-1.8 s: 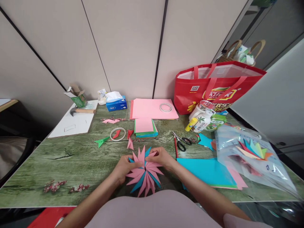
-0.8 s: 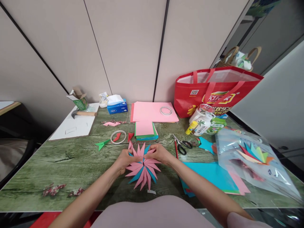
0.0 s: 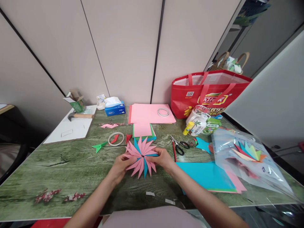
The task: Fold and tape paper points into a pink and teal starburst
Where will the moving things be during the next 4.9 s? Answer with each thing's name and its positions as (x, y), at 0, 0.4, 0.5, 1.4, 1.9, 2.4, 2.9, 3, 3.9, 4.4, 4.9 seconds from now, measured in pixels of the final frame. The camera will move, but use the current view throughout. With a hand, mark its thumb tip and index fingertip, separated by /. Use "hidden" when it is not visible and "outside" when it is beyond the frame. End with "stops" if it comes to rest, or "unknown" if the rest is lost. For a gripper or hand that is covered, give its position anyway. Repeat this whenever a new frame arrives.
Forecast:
pink and teal paper starburst: (143, 156) (142, 158) (142, 154) (140, 160) (141, 158) (141, 158) (141, 156) (141, 157) (140, 155) (138, 151) (137, 151)
left hand: (136, 159)/(136, 155) (132, 158)/(134, 153) (135, 158)/(135, 152) (137, 164)/(137, 161) (141, 158)/(139, 158) (140, 157)/(139, 156) (141, 155)/(140, 155) (140, 155)/(139, 156) (140, 154)/(139, 153) (137, 149)/(136, 149) (137, 149)/(136, 148)
right hand: (147, 159)/(146, 154) (147, 155)/(148, 145) (147, 152)/(148, 145) (144, 155)/(144, 151) (143, 152)/(143, 151) (144, 152)/(143, 148) (142, 145)/(143, 146) (141, 145)/(143, 147) (140, 152)/(141, 150) (143, 155)/(145, 142) (140, 154)/(144, 144)

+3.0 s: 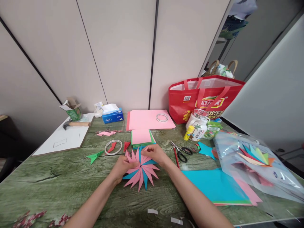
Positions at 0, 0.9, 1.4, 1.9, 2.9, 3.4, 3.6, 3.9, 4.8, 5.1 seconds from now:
pink and teal paper starburst: (141, 166) (140, 164) (137, 160) (137, 160) (139, 156) (138, 155) (138, 157) (138, 155) (138, 155) (142, 156)
left hand: (140, 164)/(139, 165) (139, 162)/(138, 162) (136, 157)/(135, 157) (136, 157)/(136, 156) (133, 155)/(134, 154) (133, 154)/(133, 151) (133, 155)/(132, 154) (134, 154)/(132, 151) (137, 155)/(135, 157) (138, 154)/(138, 154)
right hand: (141, 152)/(143, 154) (139, 161)/(140, 158) (143, 163)/(144, 149) (139, 163)/(144, 152) (143, 155)/(143, 155) (143, 154)/(143, 152) (143, 155)/(142, 153) (144, 153)/(142, 152) (142, 156)/(141, 154) (150, 157)/(149, 153)

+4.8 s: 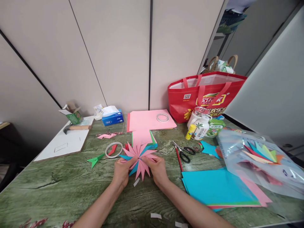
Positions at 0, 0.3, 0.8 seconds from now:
pink and teal paper starburst: (139, 158) (144, 159) (170, 149)
left hand: (138, 158)/(136, 160) (139, 157)/(139, 157) (165, 221)/(167, 191)
right hand: (143, 158)/(142, 157) (151, 160)/(151, 155) (178, 155)/(177, 153)

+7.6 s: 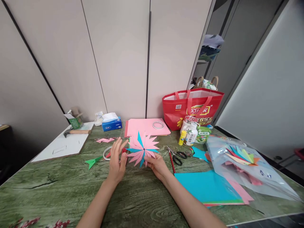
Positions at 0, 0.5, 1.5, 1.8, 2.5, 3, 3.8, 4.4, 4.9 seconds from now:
pink and teal paper starburst: (144, 150) (141, 153) (135, 157) (134, 158) (134, 160) (136, 158) (140, 151) (139, 155) (140, 161)
left hand: (125, 154)/(124, 140) (125, 155)/(120, 139) (137, 165)/(136, 146) (140, 169)/(141, 148) (145, 176)/(147, 154) (145, 177)/(146, 154) (137, 167)/(140, 152) unknown
right hand: (145, 158)/(145, 154) (143, 161)/(144, 158) (139, 166)/(144, 168) (139, 166)/(143, 169) (139, 168)/(142, 164) (141, 166)/(142, 160) (142, 165)/(144, 154) (145, 159)/(145, 155) (144, 161)/(146, 158)

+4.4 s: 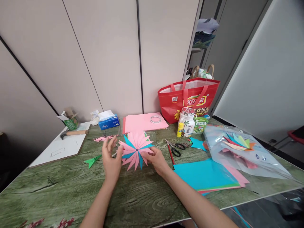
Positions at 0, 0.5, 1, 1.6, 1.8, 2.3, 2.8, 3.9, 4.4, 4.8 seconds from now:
pink and teal paper starburst: (137, 151) (138, 157) (137, 156) (139, 157) (138, 158) (139, 157) (139, 153) (134, 150) (137, 149) (141, 146)

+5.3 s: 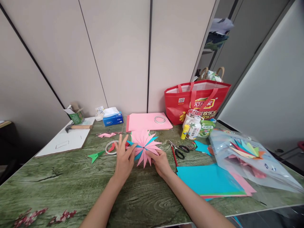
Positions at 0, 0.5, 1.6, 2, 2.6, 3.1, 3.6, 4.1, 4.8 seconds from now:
pink and teal paper starburst: (143, 148) (142, 149) (141, 152) (160, 135) (255, 134) (226, 139) stops
left hand: (134, 149)/(138, 145) (130, 148)/(133, 139) (128, 148)/(132, 144) (129, 147)/(128, 136) (130, 147)/(128, 136) (128, 147)/(130, 144) unknown
right hand: (147, 153)/(146, 149) (146, 154)/(145, 150) (145, 156)/(144, 152) (165, 142)/(165, 138) (251, 143)/(261, 148) (176, 146)/(174, 148) (148, 148)/(146, 140) (141, 150)/(140, 141) (145, 151)/(143, 141)

